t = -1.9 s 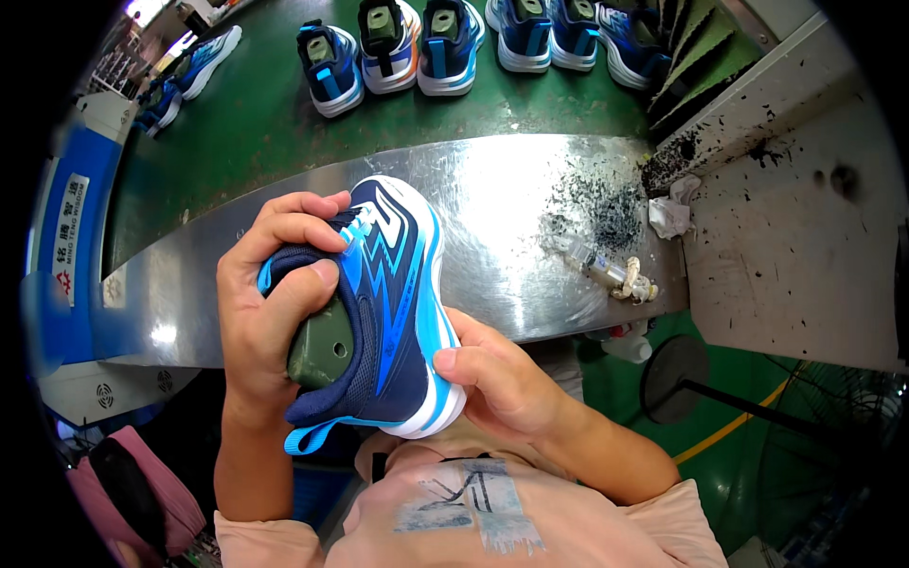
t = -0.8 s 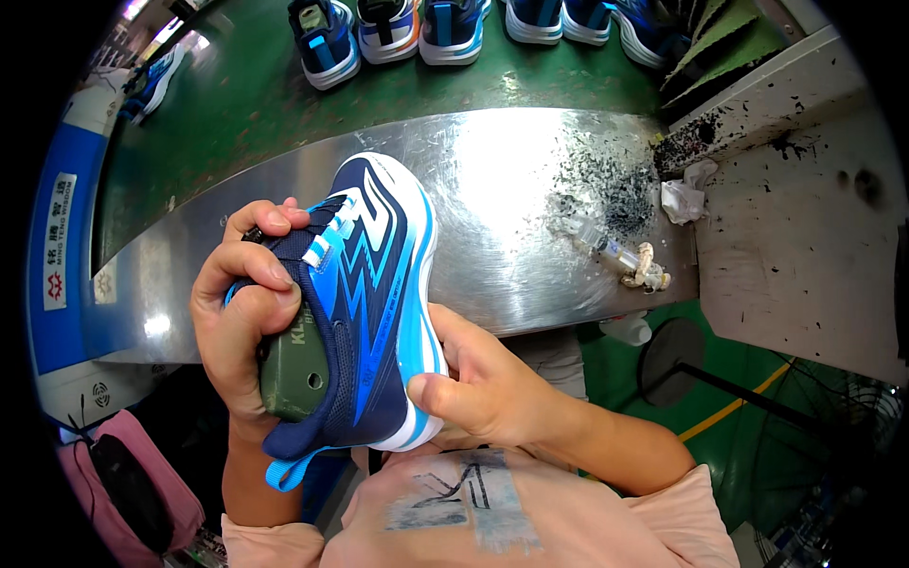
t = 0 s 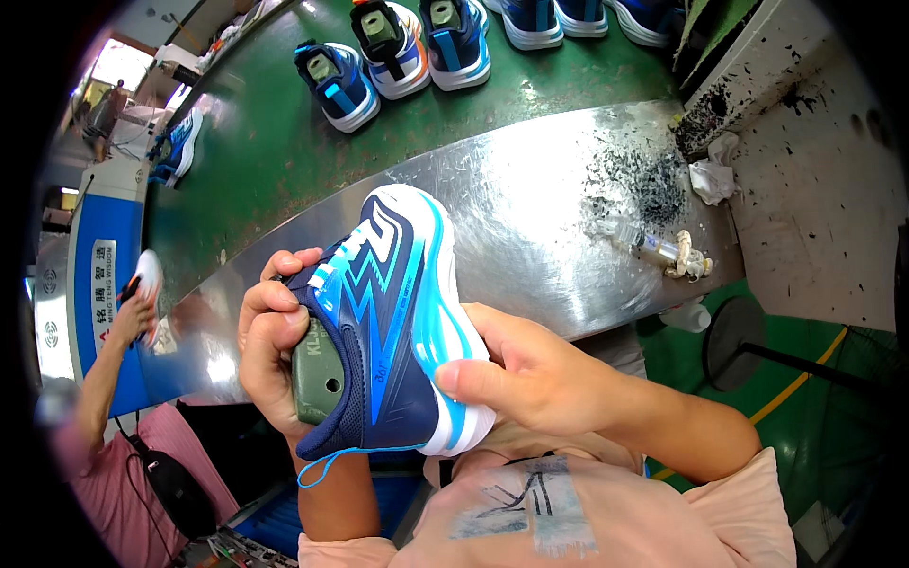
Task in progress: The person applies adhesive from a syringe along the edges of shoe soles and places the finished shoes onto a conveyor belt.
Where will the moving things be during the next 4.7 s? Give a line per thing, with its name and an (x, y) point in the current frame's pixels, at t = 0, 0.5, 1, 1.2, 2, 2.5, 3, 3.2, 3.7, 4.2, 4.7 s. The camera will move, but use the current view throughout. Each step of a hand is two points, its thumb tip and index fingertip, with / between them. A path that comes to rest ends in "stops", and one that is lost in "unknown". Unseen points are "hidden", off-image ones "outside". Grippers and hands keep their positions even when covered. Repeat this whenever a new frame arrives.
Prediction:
navy and light-blue sneaker: (386, 327) (408, 334) (405, 343) (398, 348) (355, 353) (337, 354) (359, 344) (342, 374) (369, 380) (389, 375) (411, 349)
left hand: (280, 322)/(290, 305) (310, 314)/(312, 305) (305, 323)/(309, 304) (301, 337)/(305, 319) (278, 278)/(282, 270) (260, 288)/(260, 292) (283, 337)/(287, 333) (245, 405)/(234, 376) (281, 439)/(271, 404) (379, 473)/(324, 433) (437, 445)/(395, 428)
right hand: (438, 371)/(415, 348) (464, 343)/(435, 356) (455, 381)/(437, 387) (452, 393)/(440, 396) (390, 385)/(384, 385) (373, 394)/(371, 380) (430, 376)/(411, 362) (427, 352)/(406, 340) (442, 339)/(419, 332) (463, 296)/(434, 319) (480, 285)/(455, 281)

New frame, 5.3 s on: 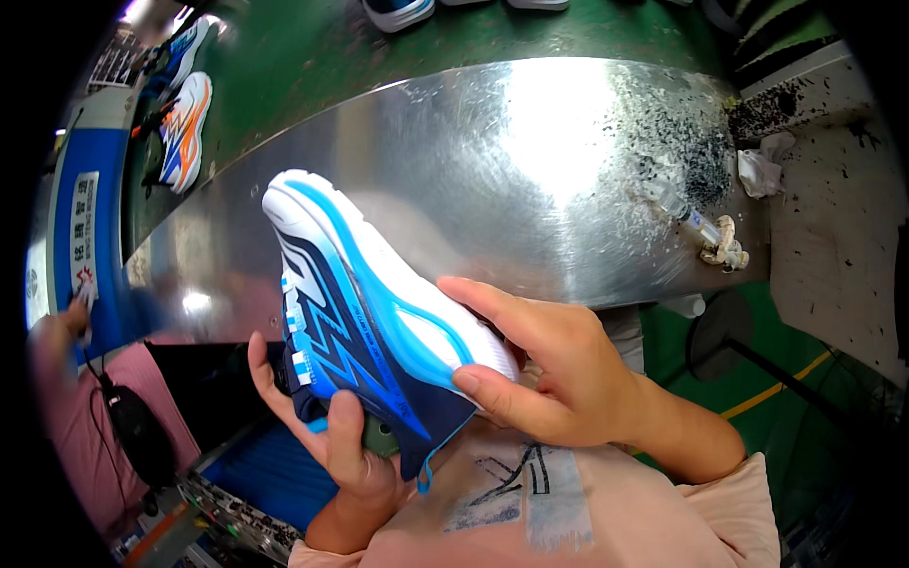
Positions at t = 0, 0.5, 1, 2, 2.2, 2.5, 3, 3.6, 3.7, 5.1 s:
navy and light-blue sneaker: (369, 319) (379, 308) (348, 200) outside stops
adhesive syringe with taped grip: (700, 227) (700, 227) (700, 227) (722, 246) (721, 278) (716, 224) (745, 210) (695, 246) (693, 254) (194, 249)
white and orange sneaker: (180, 132) (180, 132) (180, 132) (182, 138) (191, 137) (239, 207) (327, 201) (380, 281) (384, 280) (393, 276)
left hand: (325, 396)/(265, 330) (328, 363)/(272, 306) (299, 242)/(247, 191) (185, 160)/(169, 163) (180, 164)/(164, 161) (253, 271)/(212, 268) (297, 252)/(288, 147) (398, 354)/(404, 329) (401, 356)/(407, 334) (409, 398)/(412, 371)
right hand: (470, 377)/(460, 281) (471, 376)/(468, 277) (489, 323)/(494, 220) (715, 267)/(727, 226) (757, 284)/(719, 241) (690, 298)/(702, 208) (797, 232)/(740, 196) (689, 292)/(694, 227) (693, 295)/(694, 230) (73, 197)/(259, 213)

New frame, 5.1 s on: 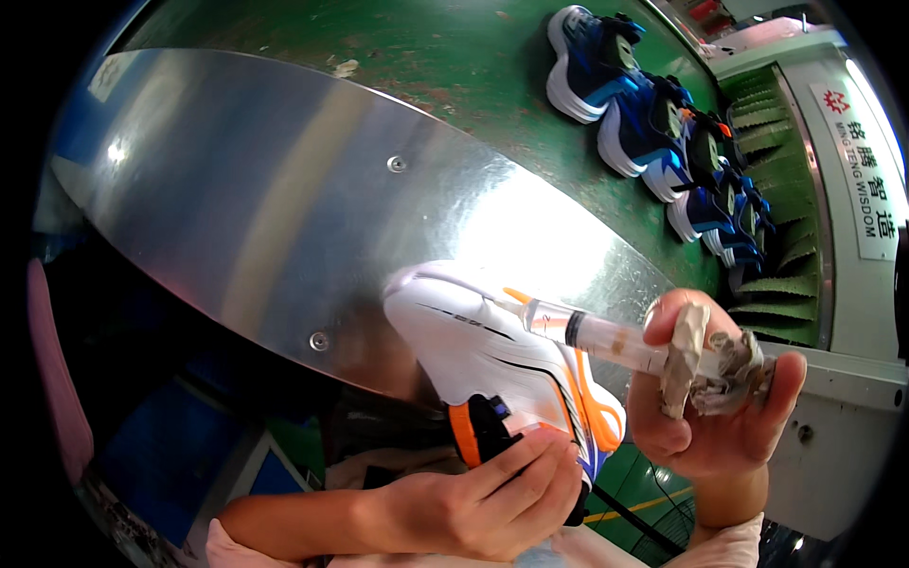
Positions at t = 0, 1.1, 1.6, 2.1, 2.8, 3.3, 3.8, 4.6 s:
adhesive syringe with taped grip: (639, 349) (654, 470) (643, 468) (667, 451) (655, 479) (652, 379) (653, 433) (665, 495)
white and orange sneaker: (504, 369) (551, 393) (590, 400) (638, 395) (646, 420) (581, 417) (483, 399) (507, 423)
left hand: (554, 490)/(570, 471) (543, 451)/(566, 439) (579, 450)/(589, 404) (593, 425)/(660, 351) (655, 393)/(660, 329) (582, 462)/(638, 425) (508, 476)/(540, 488) (457, 463)/(489, 480)
right hand: (829, 345)/(620, 328) (722, 491)/(644, 462) (700, 496)/(623, 458) (702, 479)/(638, 436) (654, 548)/(649, 469) (683, 378)/(664, 371) (763, 436)/(621, 420) (732, 514)/(652, 491)

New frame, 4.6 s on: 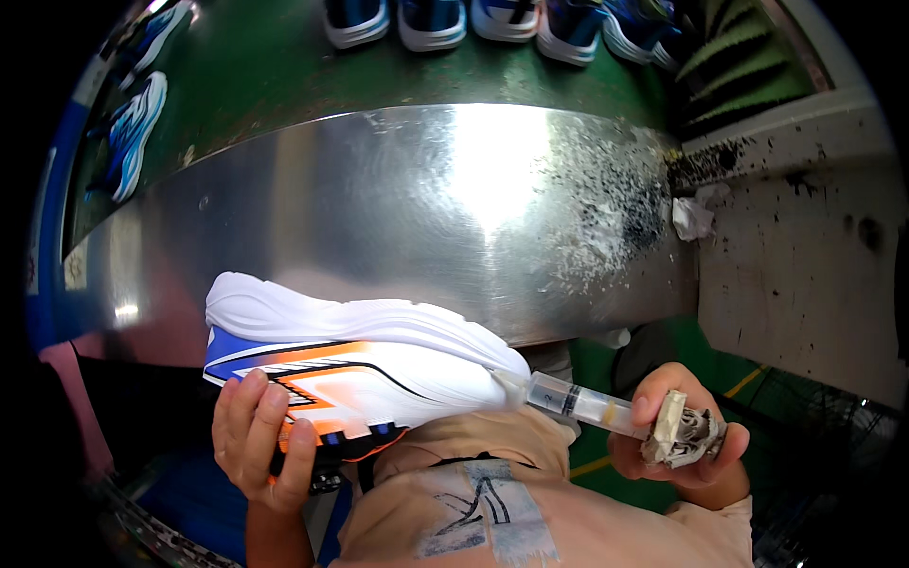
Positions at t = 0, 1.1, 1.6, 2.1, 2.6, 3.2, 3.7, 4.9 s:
adhesive syringe with taped grip: (622, 416) (583, 389) (680, 283) (598, 282) (602, 284) (609, 253) (713, 235) (242, 237)
white and orange sneaker: (355, 362) (434, 262) (288, 59) outside (312, 4) stops
navy and light-blue sneaker: (131, 138) (131, 138) (131, 138) (131, 138) (143, 131) (190, 216) (268, 203) (416, 323)
left hand: (311, 415)/(300, 424) (348, 294)/(342, 178) (233, 88)/(241, 55) (297, 1)/outside (132, 149)/(115, 154) (172, 262)/(161, 246) (219, 281)/(197, 153) (435, 429)/(447, 413)
right hand: (768, 434)/(610, 410) (607, 522)/(578, 389) (674, 375)/(663, 268) (561, 323)/(597, 265) (573, 310)/(596, 264) (596, 279)/(612, 232) (748, 250)/(694, 222) outside/(228, 226)

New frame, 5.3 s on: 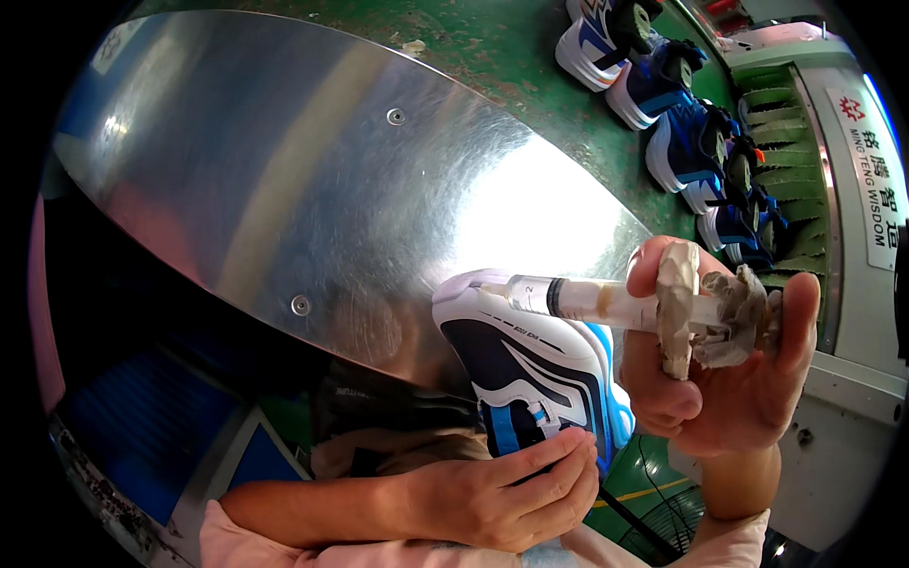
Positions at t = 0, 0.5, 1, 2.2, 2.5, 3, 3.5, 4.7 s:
adhesive syringe with taped grip: (628, 307) (686, 410) (663, 465) (657, 453) (668, 447) (672, 466) (651, 473) (675, 470)
navy and light-blue sneaker: (537, 376) (520, 372) (518, 377) (624, 390) (644, 398) (659, 422) (650, 419) (501, 410)
left hand: (560, 491)/(584, 476) (551, 484)/(572, 473) (538, 466)/(562, 465) (571, 420)/(638, 358) (600, 430)/(655, 362) (648, 407)/(670, 349) (658, 400)/(669, 349) (494, 475)/(519, 486)
right hand: (826, 250)/(625, 280) (811, 434)/(679, 395) (743, 498)/(640, 450) (692, 476)/(632, 439) (691, 475)/(644, 432) (687, 510)/(652, 451) (675, 503)/(649, 464) (760, 492)/(658, 462)

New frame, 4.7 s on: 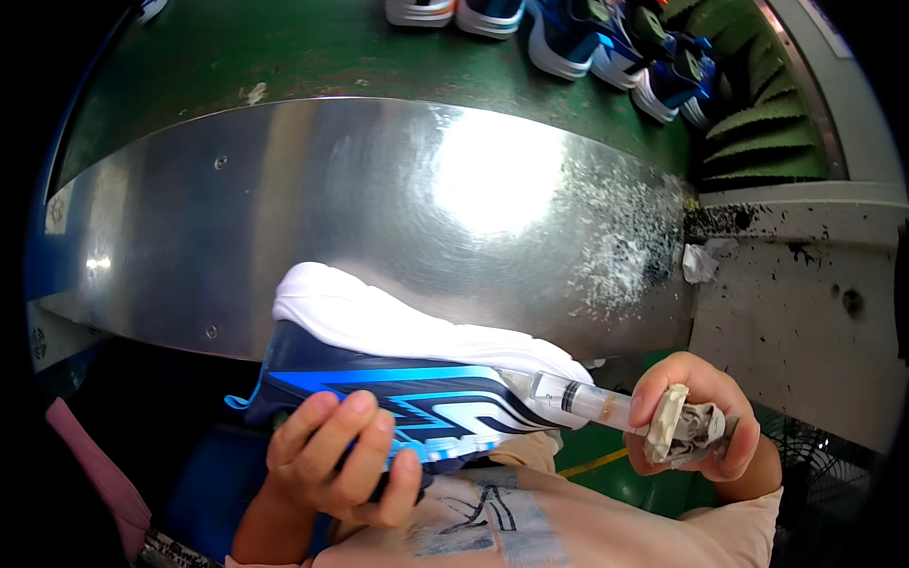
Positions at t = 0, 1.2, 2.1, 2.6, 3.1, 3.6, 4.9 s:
adhesive syringe with taped grip: (622, 412) (639, 441) (621, 424) (641, 309) (617, 310) hidden (707, 308)
navy and light-blue sneaker: (412, 372) (464, 342) (479, 276) outside outside stops
navy and light-blue sneaker: hidden hidden (131, 82) (131, 82) (131, 82) (153, 68) (445, 247)
left hand: (402, 442)/(409, 452) (431, 390)/(440, 343) (485, 305)/(475, 170) outside outside (131, 75)/(126, 72) (407, 297)/(434, 210)
right hand: (779, 434)/(610, 400) (705, 518)/(640, 440) (626, 536)/(624, 430) (608, 341)/(636, 293) (595, 328)/(620, 294) (596, 307)/(613, 275) (739, 311)/(707, 291)

